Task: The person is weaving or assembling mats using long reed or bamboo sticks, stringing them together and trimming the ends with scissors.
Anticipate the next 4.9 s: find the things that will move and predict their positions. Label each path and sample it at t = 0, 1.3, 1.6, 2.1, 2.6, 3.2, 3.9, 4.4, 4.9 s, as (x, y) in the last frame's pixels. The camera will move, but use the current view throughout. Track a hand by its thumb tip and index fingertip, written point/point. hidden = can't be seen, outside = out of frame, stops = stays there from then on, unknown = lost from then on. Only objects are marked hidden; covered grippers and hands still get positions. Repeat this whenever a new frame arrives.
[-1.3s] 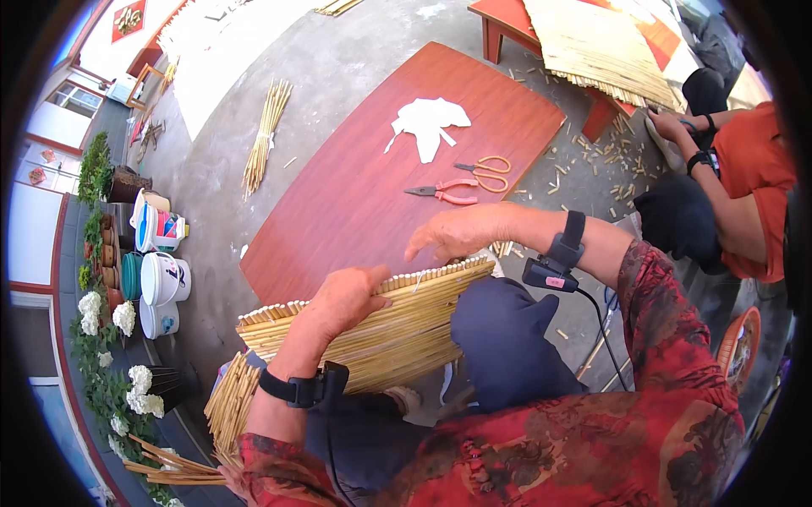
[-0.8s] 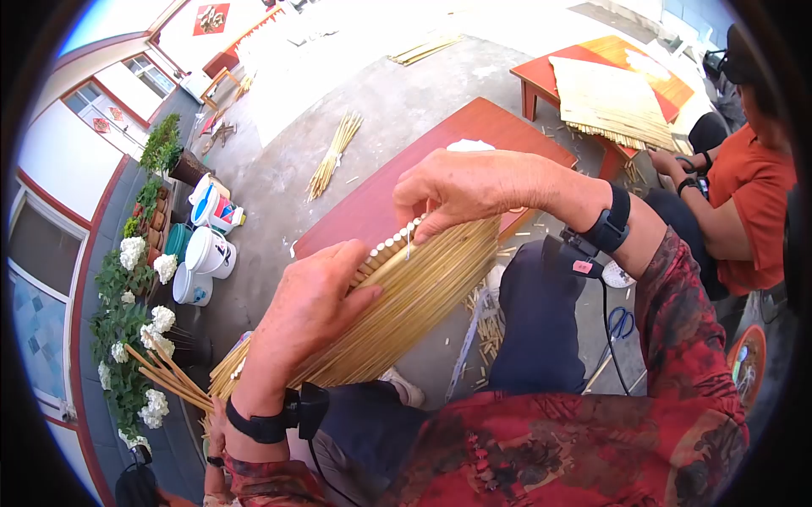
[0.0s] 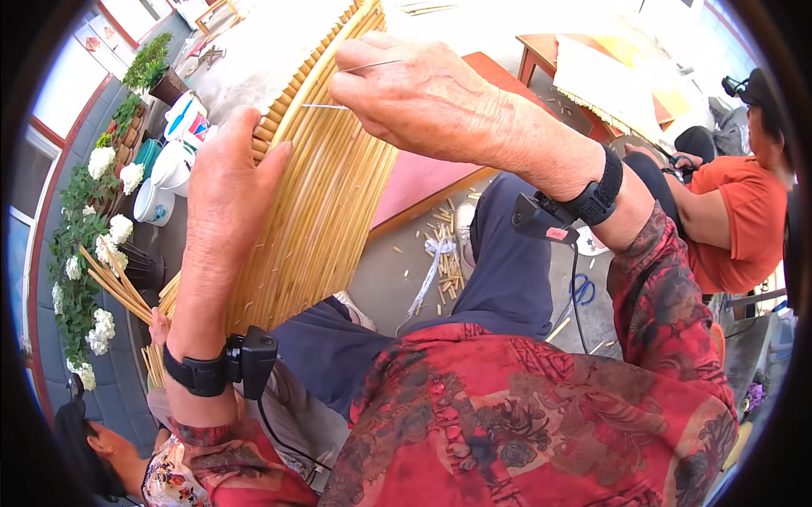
woven reed mat: (311, 196) (340, 188) (338, 194) (327, 185) (331, 182) (315, 186) (339, 217) (337, 218) (333, 211)
metal needle with white string: (372, 66) (341, 157) (333, 165) (319, 124) (307, 139) (423, 140) (467, 63) (451, 47) (300, 201)
left hand: (278, 144)/(258, 123) (322, 175)/(317, 130) (320, 169)/(312, 135) (302, 152)/(298, 131) (306, 157)/(301, 140) (272, 178)/(263, 149) (292, 224)/(286, 206) (298, 225)/(291, 207) (307, 238)/(298, 223)
right hand: (356, 102)/(355, 90) (354, 168)/(358, 148) (339, 159)/(348, 146) (338, 125)/(332, 143) (310, 153)/(314, 181) (418, 145)/(416, 152) (454, 60)/(454, 65) (450, 42)/(442, 34) (317, 209)/(307, 200)

